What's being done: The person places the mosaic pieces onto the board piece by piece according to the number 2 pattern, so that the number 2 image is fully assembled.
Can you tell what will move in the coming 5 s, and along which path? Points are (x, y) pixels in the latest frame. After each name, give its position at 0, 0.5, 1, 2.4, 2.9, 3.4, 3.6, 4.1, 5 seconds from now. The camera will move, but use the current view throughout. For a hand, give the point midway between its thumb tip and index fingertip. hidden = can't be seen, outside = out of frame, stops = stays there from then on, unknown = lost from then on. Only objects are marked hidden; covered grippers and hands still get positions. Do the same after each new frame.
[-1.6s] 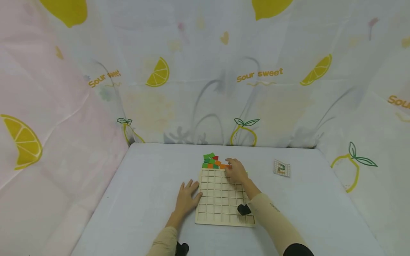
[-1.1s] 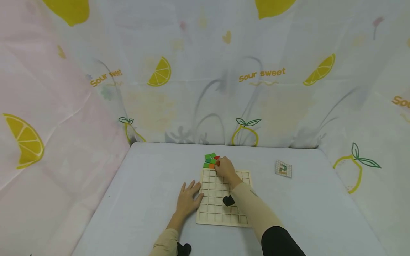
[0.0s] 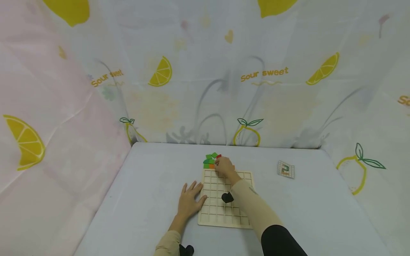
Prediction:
dark green quarter-circle tile: hidden hidden (225, 165) (229, 164) (234, 162) (242, 170) (243, 174) stops
right hand: (213, 166) (216, 167) (222, 167) (226, 167) (230, 164) (240, 171) (240, 176) stops

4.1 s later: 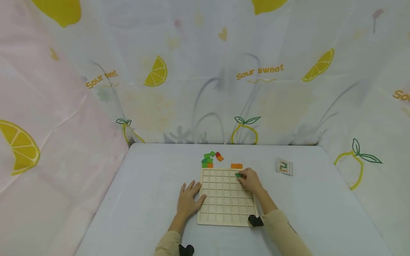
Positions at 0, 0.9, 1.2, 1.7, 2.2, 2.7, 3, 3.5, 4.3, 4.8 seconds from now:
right hand: (235, 177) (235, 175) (236, 176) (228, 179) (227, 179) (227, 180) (227, 180) (229, 181) (228, 159) (210, 159)

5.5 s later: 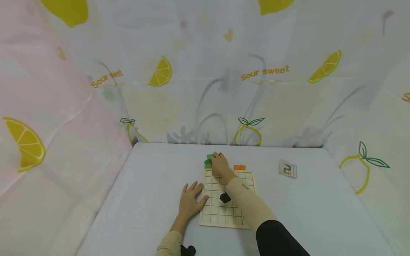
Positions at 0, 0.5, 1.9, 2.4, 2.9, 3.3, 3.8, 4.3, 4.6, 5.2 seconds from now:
light green square tile: (210, 161) (211, 162) (226, 177) (228, 180) (229, 182) hidden hidden hidden hidden (229, 181)
right hand: (209, 164) (210, 165) (223, 179) (222, 181) (221, 181) (223, 182) (214, 167) (204, 161) (204, 162) (223, 158)

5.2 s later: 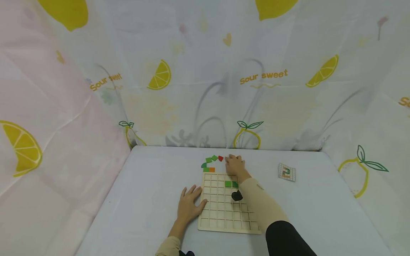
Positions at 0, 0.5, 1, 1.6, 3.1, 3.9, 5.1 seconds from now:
orange square tile: (229, 160) (231, 163) (232, 165) (220, 180) (221, 184) stops
light green square tile: (209, 160) (209, 160) (209, 160) (209, 160) (209, 160) (209, 160) (228, 164)
right hand: (222, 161) (225, 162) (229, 167) (216, 181) (214, 184) (207, 165) (224, 165)

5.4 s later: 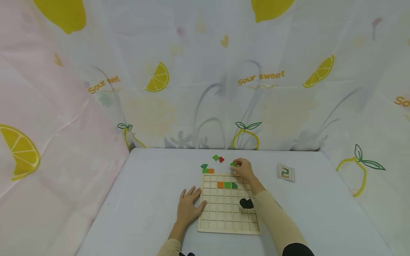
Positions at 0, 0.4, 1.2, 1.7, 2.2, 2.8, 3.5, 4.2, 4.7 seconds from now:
light green square tile: (234, 164) (235, 172) (234, 190) (235, 192) (234, 192) hidden hidden (235, 192) (235, 192)
dark green quarter-circle tile: (204, 166) (204, 166) (204, 166) (204, 166) (204, 166) (204, 166) (204, 166) (220, 167) (219, 166)
right hand: (230, 165) (231, 173) (230, 190) (229, 194) (231, 194) (226, 189) (197, 171) (215, 168) (215, 168)

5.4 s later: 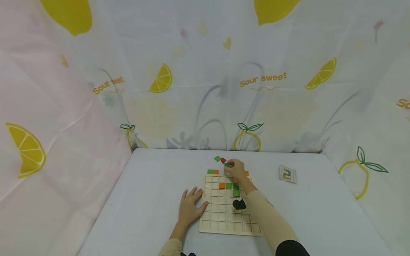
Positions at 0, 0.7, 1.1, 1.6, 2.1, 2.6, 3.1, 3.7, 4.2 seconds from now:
dark green quarter-circle tile: (228, 165) (241, 189) (241, 202) (238, 203) (237, 201) stops
right hand: (223, 166) (238, 190) (236, 202) (234, 204) (233, 205) (232, 206) (231, 203) stops

